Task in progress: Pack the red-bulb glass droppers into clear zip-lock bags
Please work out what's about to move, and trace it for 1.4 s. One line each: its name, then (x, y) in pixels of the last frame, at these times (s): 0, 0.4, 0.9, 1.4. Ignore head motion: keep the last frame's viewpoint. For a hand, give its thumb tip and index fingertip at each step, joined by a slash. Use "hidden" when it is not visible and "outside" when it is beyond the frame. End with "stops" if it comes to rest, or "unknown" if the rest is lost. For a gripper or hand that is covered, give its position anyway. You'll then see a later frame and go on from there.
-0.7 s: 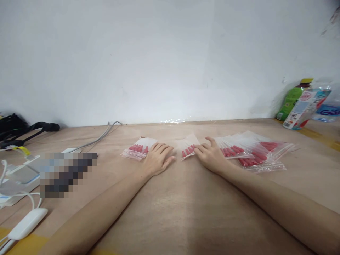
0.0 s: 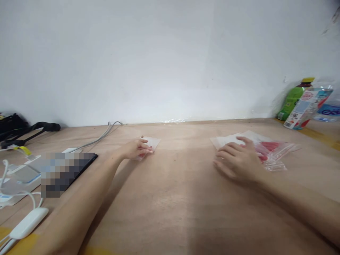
clear zip-lock bag of red-bulb droppers: (147, 147) (187, 150) (190, 148) (189, 148)
left hand: (151, 151)/(153, 151) (189, 159)/(190, 149) (182, 157)/(184, 156) (193, 158)/(196, 158)
right hand: (217, 160)/(218, 158) (191, 161)/(189, 157) (201, 155)/(201, 158) (198, 155)/(199, 158)

